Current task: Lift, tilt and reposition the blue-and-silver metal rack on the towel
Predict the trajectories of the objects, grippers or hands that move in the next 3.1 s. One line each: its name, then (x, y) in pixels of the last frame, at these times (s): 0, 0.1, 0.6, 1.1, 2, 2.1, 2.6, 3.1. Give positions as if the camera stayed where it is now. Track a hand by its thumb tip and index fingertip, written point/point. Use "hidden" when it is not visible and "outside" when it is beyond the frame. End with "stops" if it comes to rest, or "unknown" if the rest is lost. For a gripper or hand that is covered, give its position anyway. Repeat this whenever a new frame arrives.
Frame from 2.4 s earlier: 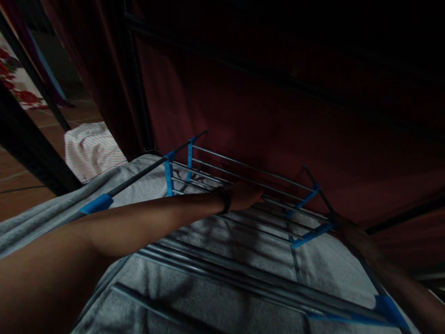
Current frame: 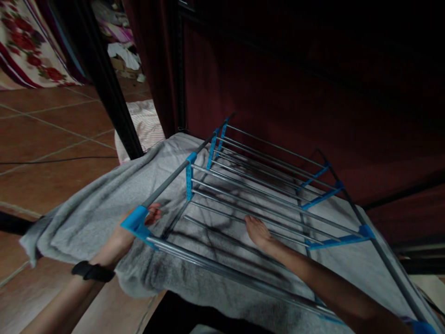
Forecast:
blue-and-silver metal rack: (254, 206) (254, 206) (253, 206) (251, 206) (249, 197) (250, 197) (259, 208) (255, 211)
left hand: (160, 208)/(159, 207) (163, 210)/(163, 207) (191, 203)/(191, 197) (193, 202)/(193, 199) (199, 200)/(195, 195) (199, 199)/(195, 196) (196, 205)/(195, 198) (166, 219)/(166, 211)
right hand: (250, 226)/(244, 224) (251, 225)/(244, 223) (250, 223)/(243, 222) (247, 223)/(242, 223) (247, 222)/(244, 221) (247, 222)/(244, 221) (246, 231)/(243, 224) (238, 243)/(234, 243)

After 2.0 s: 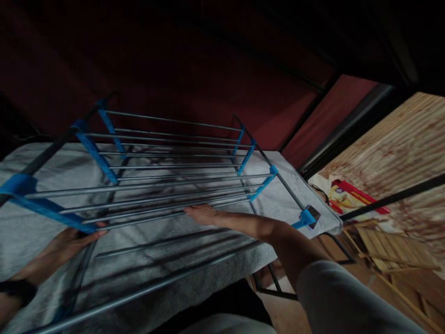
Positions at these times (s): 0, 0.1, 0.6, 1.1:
blue-and-silver metal rack: (181, 190) (181, 190) (194, 196) (191, 201)
left hand: (106, 230)/(101, 226) (106, 229)/(100, 228) (99, 241)/(99, 231) (33, 299)/(40, 282)
right hand: (189, 215)/(187, 215) (189, 216)/(187, 216) (189, 225)/(185, 221) (185, 242)/(181, 244)

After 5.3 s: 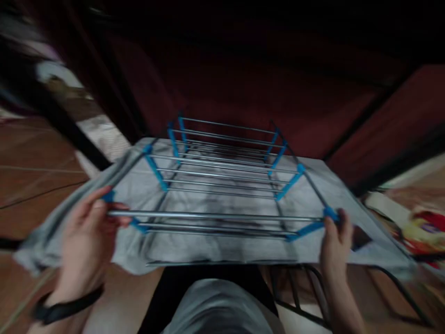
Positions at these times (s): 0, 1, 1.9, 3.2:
blue-and-silver metal rack: (224, 181) (218, 182) (215, 186) (213, 185)
left hand: (112, 199)/(116, 188) (83, 206)/(115, 198) (111, 207)/(119, 202) (119, 213)/(110, 192)
right hand: (329, 220)/(338, 209) (249, 223)/(241, 210) (255, 223)/(241, 212) (253, 225)/(243, 213)

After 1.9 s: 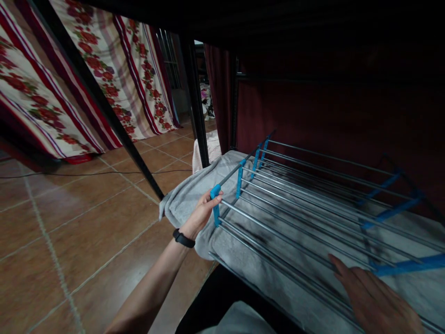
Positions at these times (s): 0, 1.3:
left hand: (221, 196)/(222, 194) (222, 202)/(219, 185)

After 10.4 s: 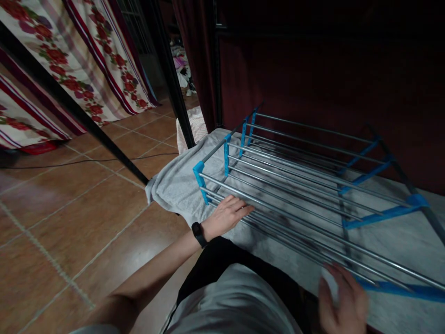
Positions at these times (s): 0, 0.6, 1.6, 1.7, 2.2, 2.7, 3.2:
left hand: (246, 214)/(254, 210) (189, 181)/(199, 180) (188, 173)/(206, 182) stops
right hand: (306, 275)/(309, 256) (278, 229)/(265, 215) (281, 231)/(266, 217) (280, 230)/(265, 215) (277, 226)/(264, 212) stops

